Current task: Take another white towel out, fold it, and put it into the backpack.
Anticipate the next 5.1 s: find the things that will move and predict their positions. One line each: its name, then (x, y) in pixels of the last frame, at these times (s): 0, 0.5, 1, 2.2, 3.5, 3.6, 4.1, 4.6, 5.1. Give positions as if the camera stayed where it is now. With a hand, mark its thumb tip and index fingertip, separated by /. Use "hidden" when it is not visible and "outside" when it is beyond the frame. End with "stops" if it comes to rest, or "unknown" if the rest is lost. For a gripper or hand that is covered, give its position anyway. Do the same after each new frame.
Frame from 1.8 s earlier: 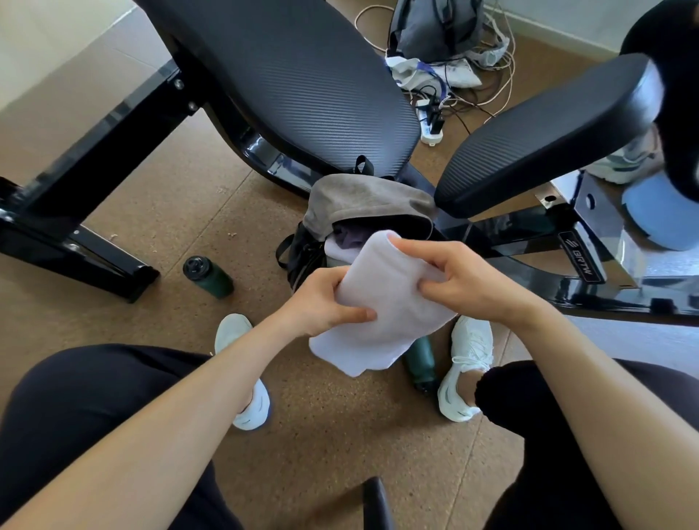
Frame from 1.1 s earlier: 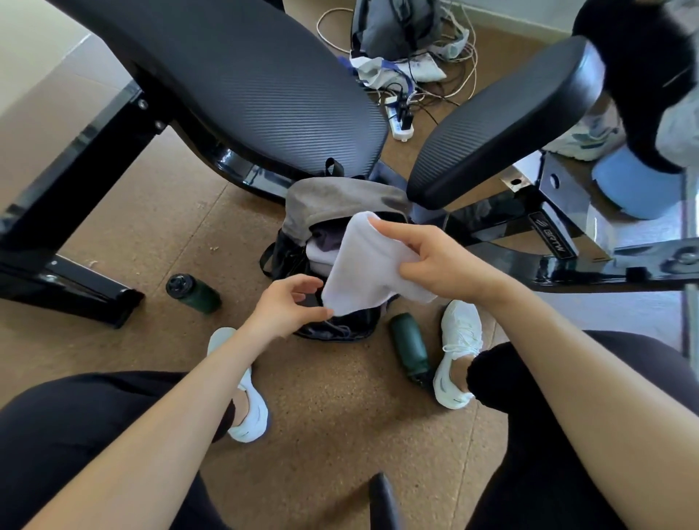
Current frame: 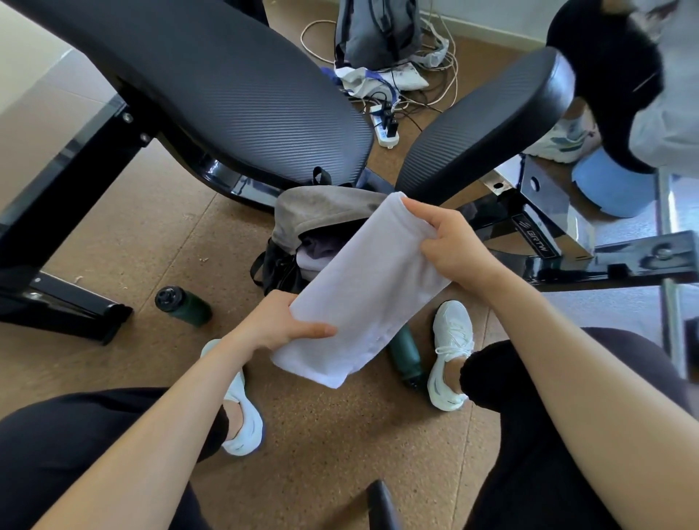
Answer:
white towel: (363, 290) (359, 270) (339, 277) (349, 257) (348, 256) (343, 255) (330, 271) (327, 292) (341, 286)
left hand: (341, 331)/(318, 322) (309, 292)/(308, 278) (276, 261)/(271, 264) (344, 294)/(339, 260) (334, 286)/(329, 278) (337, 274)/(326, 276) (334, 280)/(322, 285) (289, 261)/(294, 270) (312, 263)/(336, 271)
right hand: (436, 247)/(402, 195) (444, 232)/(441, 192) (412, 258)/(411, 201) (347, 275)/(365, 234) (355, 274)/(378, 209) (349, 275)/(375, 208) (337, 290)/(342, 226) (341, 279)/(326, 232) (330, 294)/(331, 260)

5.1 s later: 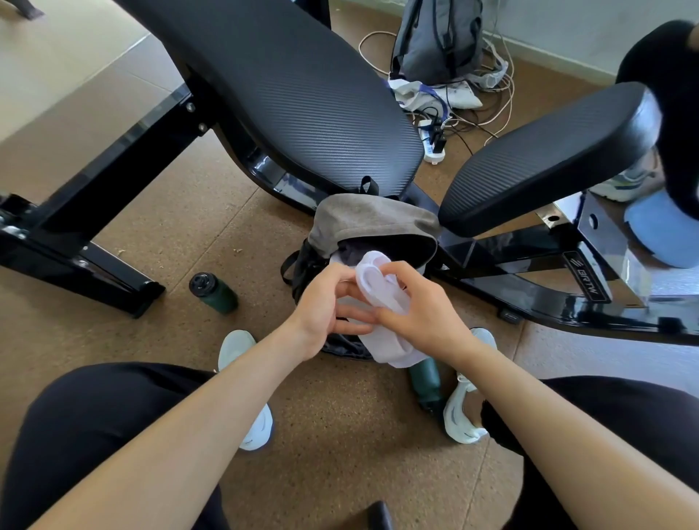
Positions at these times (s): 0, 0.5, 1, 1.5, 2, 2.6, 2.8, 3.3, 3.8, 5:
white towel: (382, 301) (389, 288) (386, 305) (393, 289) (403, 290) (388, 307) (387, 304) (362, 286) (353, 304) (370, 254)
grey and black backpack: (355, 243) (355, 243) (355, 243) (355, 243) (355, 243) (355, 243) (355, 243) (355, 243) (375, 254) (376, 245)
left hand: (357, 273)/(378, 284) (344, 252)/(368, 263) (386, 307)/(359, 271) (366, 302)/(379, 270) (366, 319)/(402, 291) (398, 322)/(380, 266) (400, 326)/(399, 268) (375, 289)/(355, 250) (361, 308)/(349, 279) (367, 271)/(372, 244)
right hand: (370, 308)/(376, 273) (414, 273)/(412, 250) (395, 286)/(399, 285) (415, 247)/(379, 270) (408, 260)/(405, 270) (402, 252)/(378, 269) (399, 250)/(376, 271) (380, 271)/(384, 247) (406, 245)/(404, 212) (419, 201)/(412, 203)

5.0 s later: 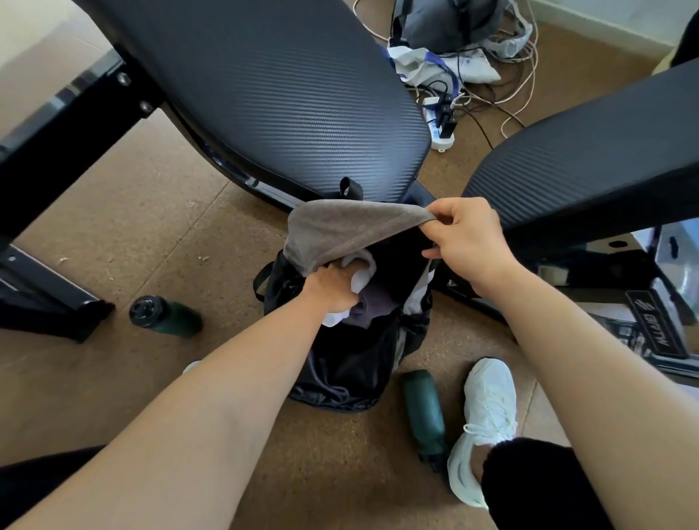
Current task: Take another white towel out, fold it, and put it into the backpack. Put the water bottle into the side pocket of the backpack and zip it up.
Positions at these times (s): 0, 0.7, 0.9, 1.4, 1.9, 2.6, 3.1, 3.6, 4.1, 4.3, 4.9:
white towel: (356, 284) (362, 298) (366, 290) (356, 295) (356, 295) (356, 295) hidden hidden hidden hidden hidden
grey and black backpack: (355, 306) (352, 307) (352, 308) (347, 313) (351, 303) (342, 326) (346, 312) (357, 288) (357, 288) (357, 288) (342, 275)
green water bottle with black cap: (425, 416) (425, 416) (425, 416) (425, 416) (425, 416) (425, 416) (425, 416) (425, 416) (425, 403) (429, 403) (457, 375)
left hand: (355, 296)/(362, 260) (338, 317)/(357, 307) (349, 312)/(368, 301) (313, 366)/(258, 389) (313, 311)/(311, 324) (274, 309)/(273, 332) (278, 270)/(287, 283) (354, 289)/(342, 274) (382, 332)/(390, 326) (394, 342)/(401, 336) (422, 300)/(403, 303)
right hand: (424, 218)/(414, 220) (422, 219)/(410, 221) (421, 220)/(412, 222) (398, 230)/(413, 229) (401, 230)/(419, 238) (382, 209)/(403, 227) (391, 247)/(401, 252) (445, 384)/(456, 369) (408, 418)/(443, 395) (414, 420)/(448, 400) (474, 365)/(481, 352)

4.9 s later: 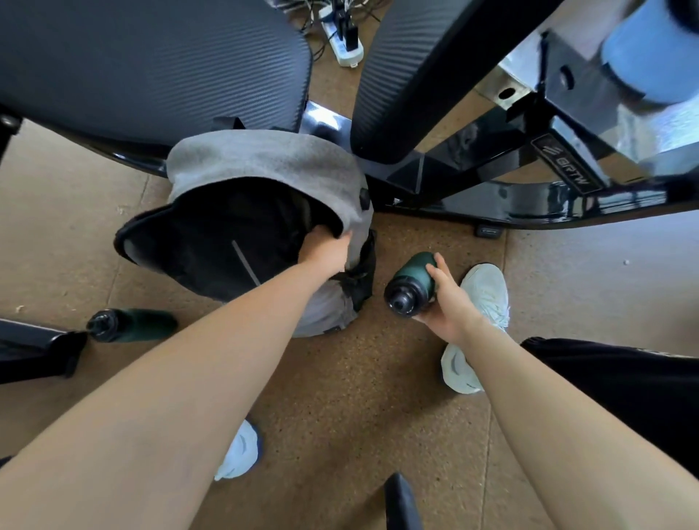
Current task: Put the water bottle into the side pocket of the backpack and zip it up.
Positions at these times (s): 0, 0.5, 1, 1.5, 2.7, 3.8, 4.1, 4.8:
grey and black backpack: (268, 227) (245, 234) (229, 260) (220, 267) (206, 273) (223, 250) (228, 245) (229, 242)
green water bottle with black cap: (412, 284) (353, 276) (376, 292) (310, 348) (364, 363) (362, 276) (354, 278) (358, 273)
left hand: (353, 224)/(341, 235) (326, 249)/(332, 257) (311, 269)/(318, 274) (302, 276)/(305, 279) (279, 277)/(274, 277) (311, 271)/(307, 269) (330, 280)/(321, 275) (321, 273)/(321, 293)
right hand: (423, 269)/(431, 256) (372, 301)/(368, 241) (362, 316)/(381, 285) (289, 364)/(313, 324) (336, 376)/(345, 333) (351, 276)/(384, 261) (340, 291)/(365, 256) (343, 281)/(367, 254)

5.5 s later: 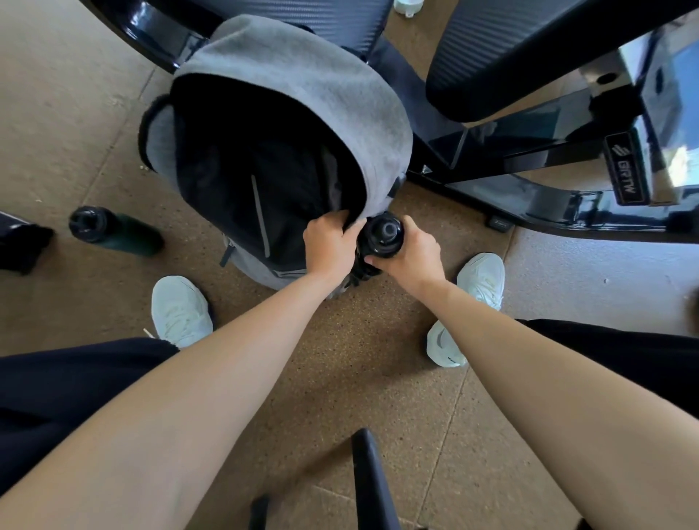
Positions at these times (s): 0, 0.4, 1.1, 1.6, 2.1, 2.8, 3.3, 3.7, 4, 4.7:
grey and black backpack: (278, 155) (278, 159) (285, 159) (286, 161) (295, 170) (295, 170) (295, 170) (295, 170) (295, 170) (280, 186)
green water bottle with black cap: (116, 231) (116, 231) (116, 231) (116, 231) (116, 231) (116, 230) (127, 248) (168, 257) (159, 231) (65, 182)
left hand: (360, 212)/(353, 229) (358, 213)/(350, 229) (365, 218)/(354, 240) (369, 218)/(359, 237) (302, 240)/(305, 226) (126, 251)/(101, 206) (115, 233)/(102, 199) (130, 230)/(94, 156) (165, 260)/(136, 180) (80, 185)/(26, 171)
right hand: (366, 259)/(390, 230) (370, 248)/(401, 206) (373, 265)/(383, 224) (376, 264)/(393, 221) (354, 256)/(369, 265) (224, 254)/(201, 215) (204, 266)/(191, 209) (127, 278)/(120, 202) (99, 185)/(127, 179) (246, 168)/(251, 177)

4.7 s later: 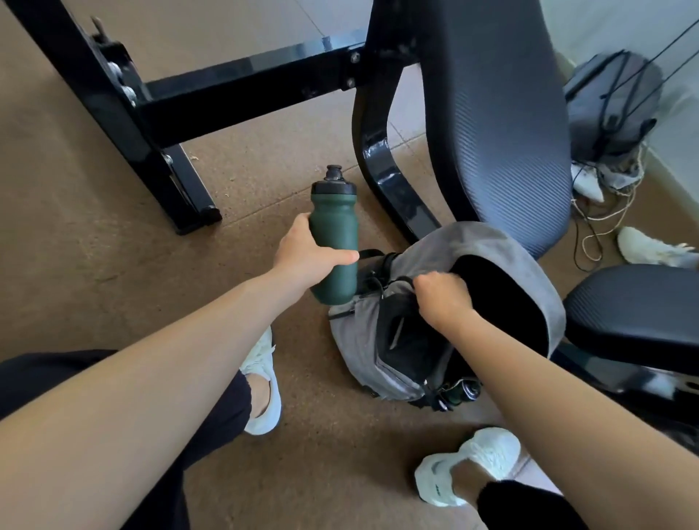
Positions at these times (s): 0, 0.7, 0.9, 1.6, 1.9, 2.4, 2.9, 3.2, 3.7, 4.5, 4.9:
grey and black backpack: (448, 315) (452, 313) (455, 318) (463, 316) (455, 317) stops
green water bottle with black cap: (334, 237) (349, 235) (353, 234) (418, 244) (436, 217) (433, 231) (400, 260) (403, 277) (406, 283) (395, 275) (398, 285)
left hand: (357, 252)/(321, 220) (372, 252)/(337, 217) (377, 250)/(341, 214) (419, 266)/(411, 222) (389, 264)/(377, 246) (388, 269)/(387, 271) (349, 292)/(364, 291) (353, 281)/(358, 279) (360, 284)/(361, 282) stops
right hand: (428, 288)/(423, 293) (373, 298)/(383, 259) (399, 299)/(420, 281) (411, 244)/(423, 221) (422, 222)/(447, 198) (421, 233)/(443, 213) (397, 253)/(418, 243) (400, 272)/(421, 258) (412, 265)/(435, 277) (390, 264)/(421, 270) (392, 286)/(419, 277)

